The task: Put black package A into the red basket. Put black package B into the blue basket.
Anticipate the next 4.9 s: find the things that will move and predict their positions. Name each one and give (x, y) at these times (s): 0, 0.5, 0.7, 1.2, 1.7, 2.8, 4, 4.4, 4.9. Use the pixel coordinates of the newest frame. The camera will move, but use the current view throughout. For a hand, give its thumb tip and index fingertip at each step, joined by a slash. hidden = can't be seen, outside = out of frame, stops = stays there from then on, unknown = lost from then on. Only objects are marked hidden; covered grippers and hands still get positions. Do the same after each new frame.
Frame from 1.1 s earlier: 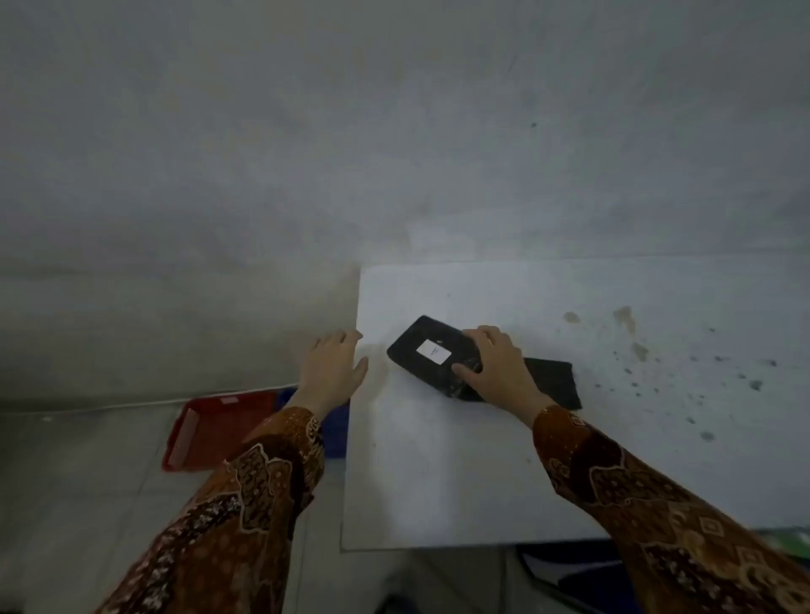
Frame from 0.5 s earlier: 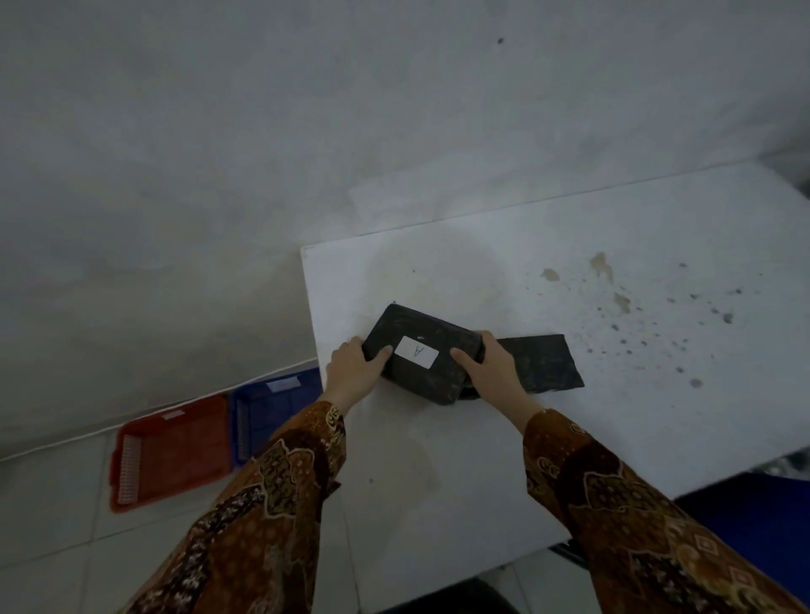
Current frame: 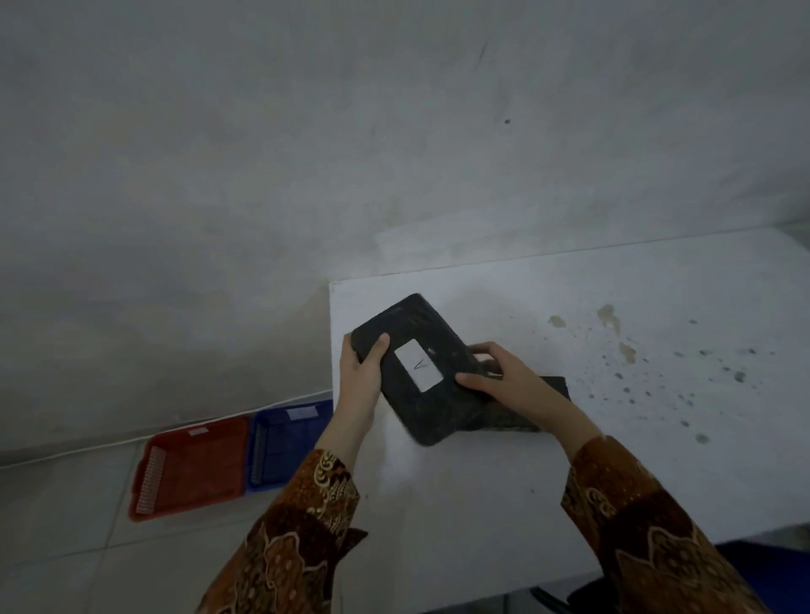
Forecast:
black package labeled A: (419, 367) (440, 403) (446, 386) (334, 472) (28, 576) (187, 471) (197, 469) stops
left hand: (388, 333)/(377, 330) (419, 364)/(428, 371) (402, 408)/(402, 399) (271, 473)/(269, 452) outside (172, 489)/(172, 473) (10, 494)/(20, 486) (68, 530)/(90, 511) (333, 521)/(344, 495)
right hand: (454, 370)/(460, 352) (465, 341)/(466, 360) (489, 356)/(487, 362) (363, 456)/(377, 418) (61, 542)/(99, 496) (202, 477)/(203, 462) (91, 496)/(112, 480) (178, 556)/(205, 531) (479, 589)/(500, 550)

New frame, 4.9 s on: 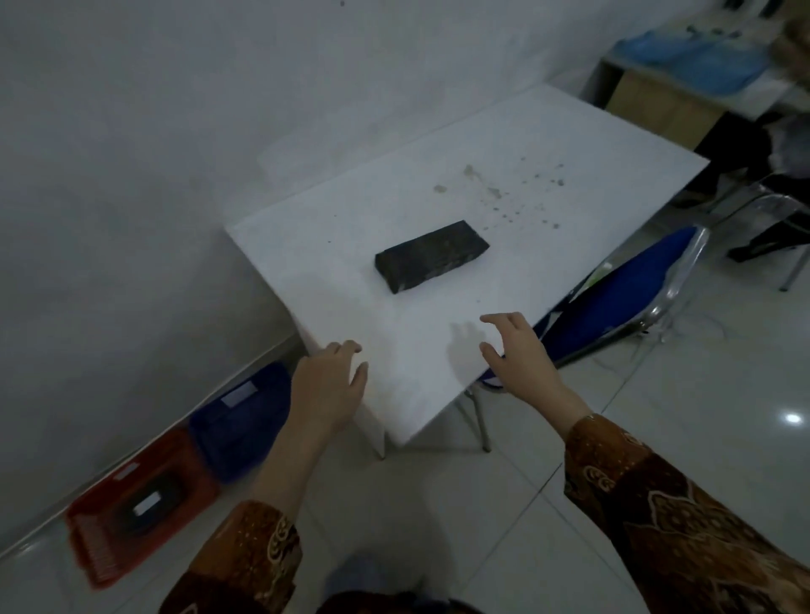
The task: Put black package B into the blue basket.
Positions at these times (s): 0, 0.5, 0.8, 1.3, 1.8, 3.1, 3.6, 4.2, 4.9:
long black package labeled B: (432, 256) (432, 256) (434, 249) (446, 217) (452, 212) (439, 239) (362, 339) (181, 464) (251, 421)
left hand: (365, 357)/(361, 343) (411, 289)/(389, 254) (408, 278)/(397, 255) (388, 202)/(395, 208) (426, 183)/(409, 180) (384, 222)/(386, 238) (306, 378)/(288, 375) (126, 502)/(99, 512) (237, 440)/(223, 435)
right hand: (483, 341)/(484, 316) (474, 266)/(476, 236) (478, 255)/(472, 229) (478, 203)/(477, 193) (465, 207)/(449, 195) (457, 212)/(457, 203) (382, 299)/(381, 291) (218, 429)/(239, 402) (273, 416)/(274, 405)

